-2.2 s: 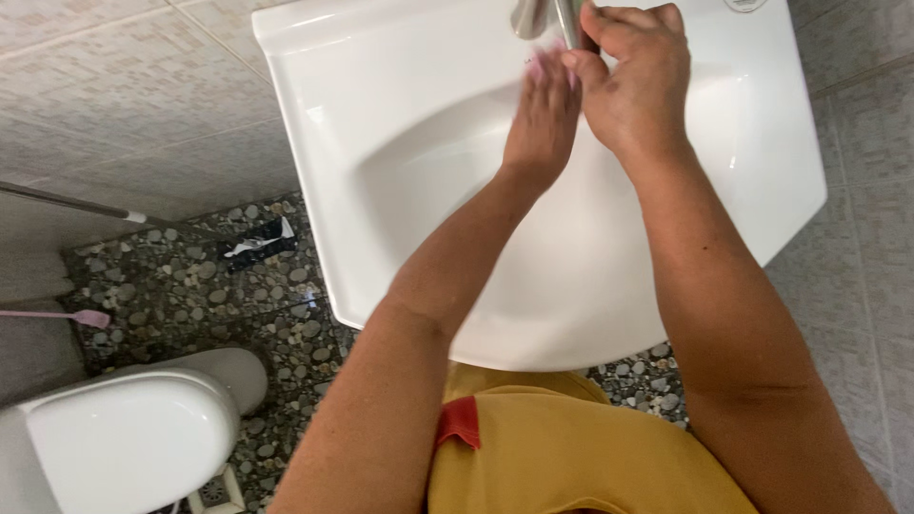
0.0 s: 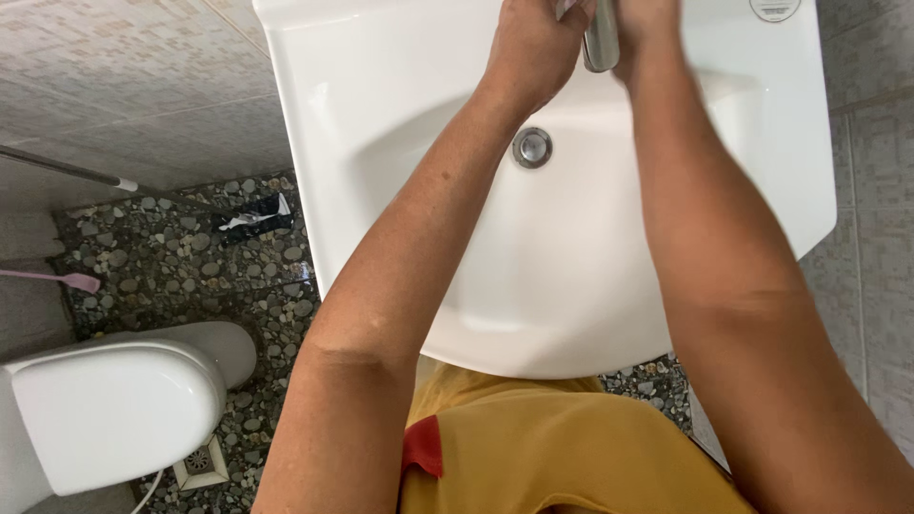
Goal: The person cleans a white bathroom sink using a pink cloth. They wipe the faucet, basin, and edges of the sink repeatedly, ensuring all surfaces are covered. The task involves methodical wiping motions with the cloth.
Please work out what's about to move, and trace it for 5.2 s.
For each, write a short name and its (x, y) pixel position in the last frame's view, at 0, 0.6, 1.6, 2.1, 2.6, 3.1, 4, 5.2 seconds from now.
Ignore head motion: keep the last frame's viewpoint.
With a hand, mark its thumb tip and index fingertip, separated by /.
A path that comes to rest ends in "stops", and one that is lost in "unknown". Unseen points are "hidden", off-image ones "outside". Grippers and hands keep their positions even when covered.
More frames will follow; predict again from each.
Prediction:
pink cloth: (567, 6) hidden hidden hidden hidden (632, 63) hidden (594, 67)
left hand: outside outside/(575, 22) outside outside outside outside/(583, 5) outside (580, 65)/(589, 40)
right hand: outside (506, 62)/(506, 39) outside unknown

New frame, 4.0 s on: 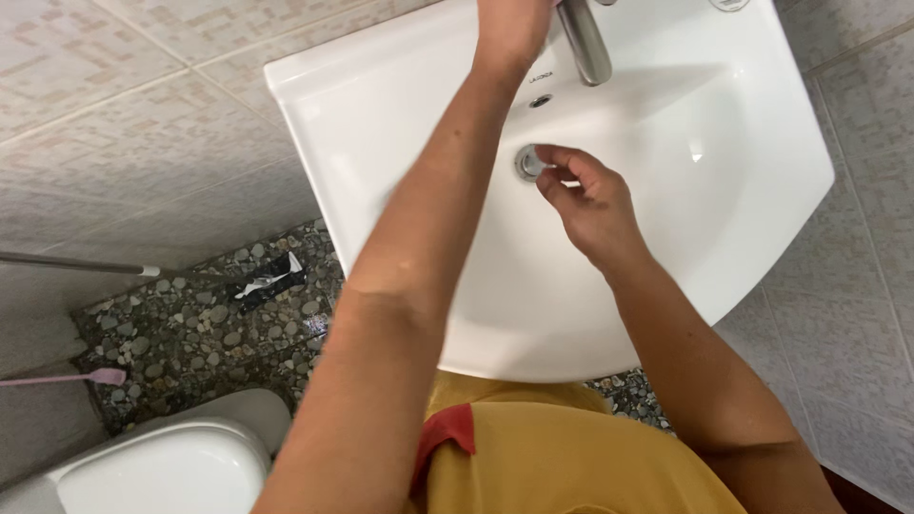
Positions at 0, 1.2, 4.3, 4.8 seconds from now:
pink cloth: hidden (536, 96) (538, 19) (568, 35)
left hand: outside (524, 97)/(527, 75) (549, 54)/(534, 30) (544, 60)/(525, 19)
right hand: (542, 179)/(539, 154) (551, 178)/(545, 159) (590, 10)/(593, 18) (567, 0)/(567, 5)

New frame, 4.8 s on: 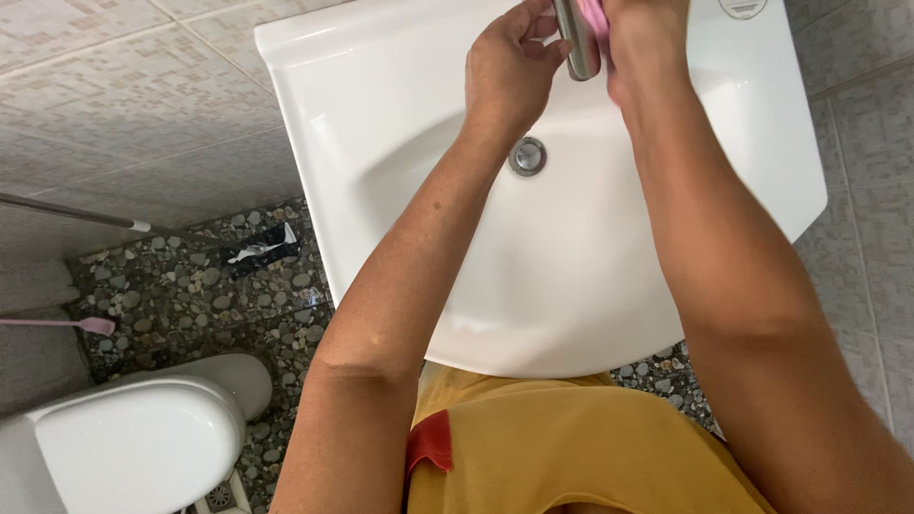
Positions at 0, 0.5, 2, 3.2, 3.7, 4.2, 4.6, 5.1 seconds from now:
pink cloth: (596, 21) (589, 29) hidden (493, 34) (319, 72) (529, 21) (507, 38) (362, 64)
left hand: (567, 46)/outside (573, 48)/(549, 22) unknown
right hand: outside (598, 6)/(606, 21) (620, 174)/(615, 152) (557, 199)/(545, 182) (521, 208)/(511, 193) (535, 216)/(527, 204) (512, 212)/(506, 198) (476, 209)/(465, 197)

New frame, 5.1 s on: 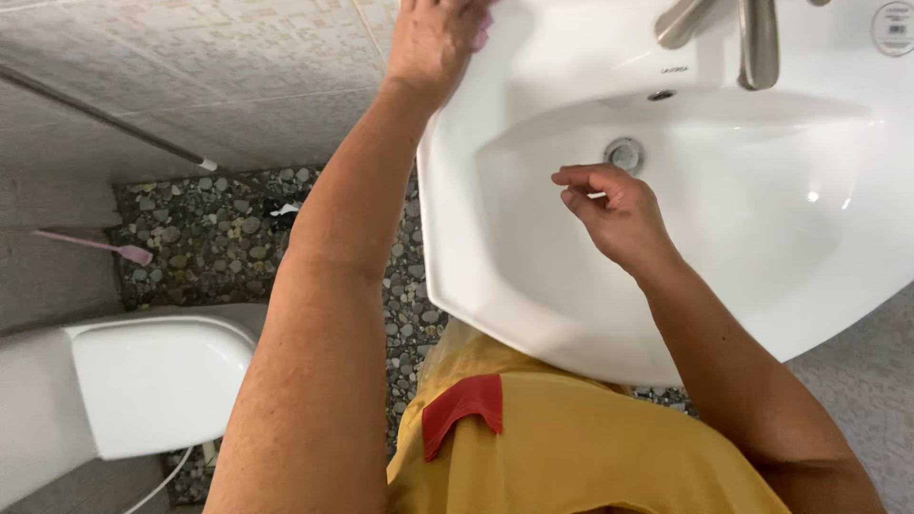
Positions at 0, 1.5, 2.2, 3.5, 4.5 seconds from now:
pink cloth: (481, 29) (421, 37) (419, 217) (638, 344) (550, 317)
left hand: (481, 6)/(482, 3) (417, 65)/(383, 25) (434, 221)/(423, 222) (614, 339)/(632, 304) (520, 353)/(514, 306)
right hand: (566, 192)/(556, 178) (538, 209)/(530, 199) (511, 275)/(501, 265) (665, 337)/(655, 304) (533, 356)/(517, 330)

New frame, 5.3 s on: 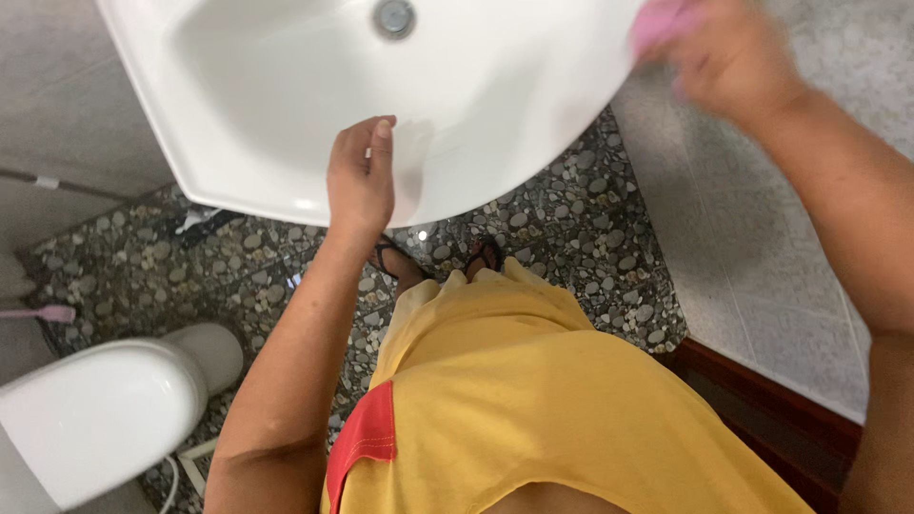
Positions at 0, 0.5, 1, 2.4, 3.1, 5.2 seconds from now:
pink cloth: (663, 26) (530, 83) hidden (604, 98) (521, 62) hidden
left hand: (383, 124)/(390, 122) (500, 97)/(489, 66) (518, 86)/(507, 45) (514, 60)/(505, 25) (482, 20)/(485, 25) (410, 31)/(378, 12)
right hand: (653, 44)/(633, 53) (522, 94)/(518, 71) unknown

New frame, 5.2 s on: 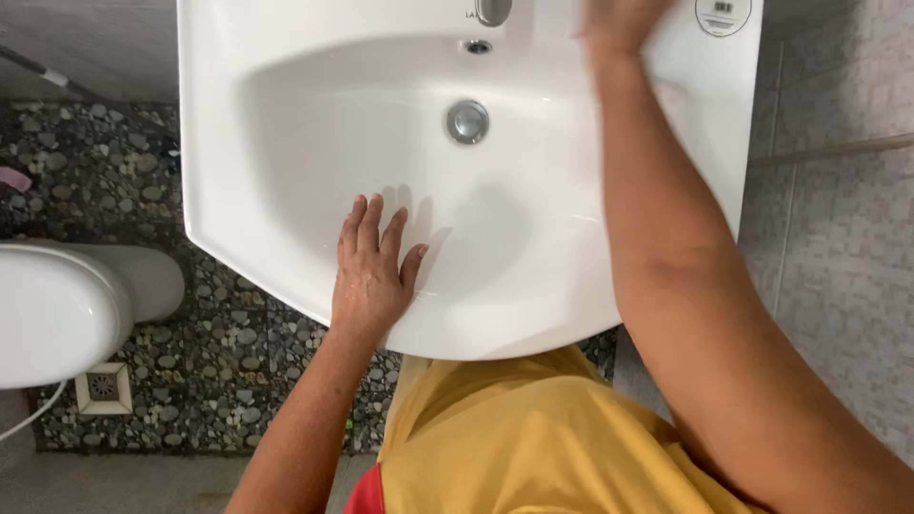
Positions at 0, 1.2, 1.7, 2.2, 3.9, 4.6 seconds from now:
pink cloth: hidden hidden (318, 53) (536, 17) hidden (339, 42)
left hand: (421, 246)/(398, 211) (416, 246)/(394, 217) (396, 244)/(376, 216) (397, 246)/(377, 218) (408, 240)/(390, 215) (404, 237)/(381, 212)

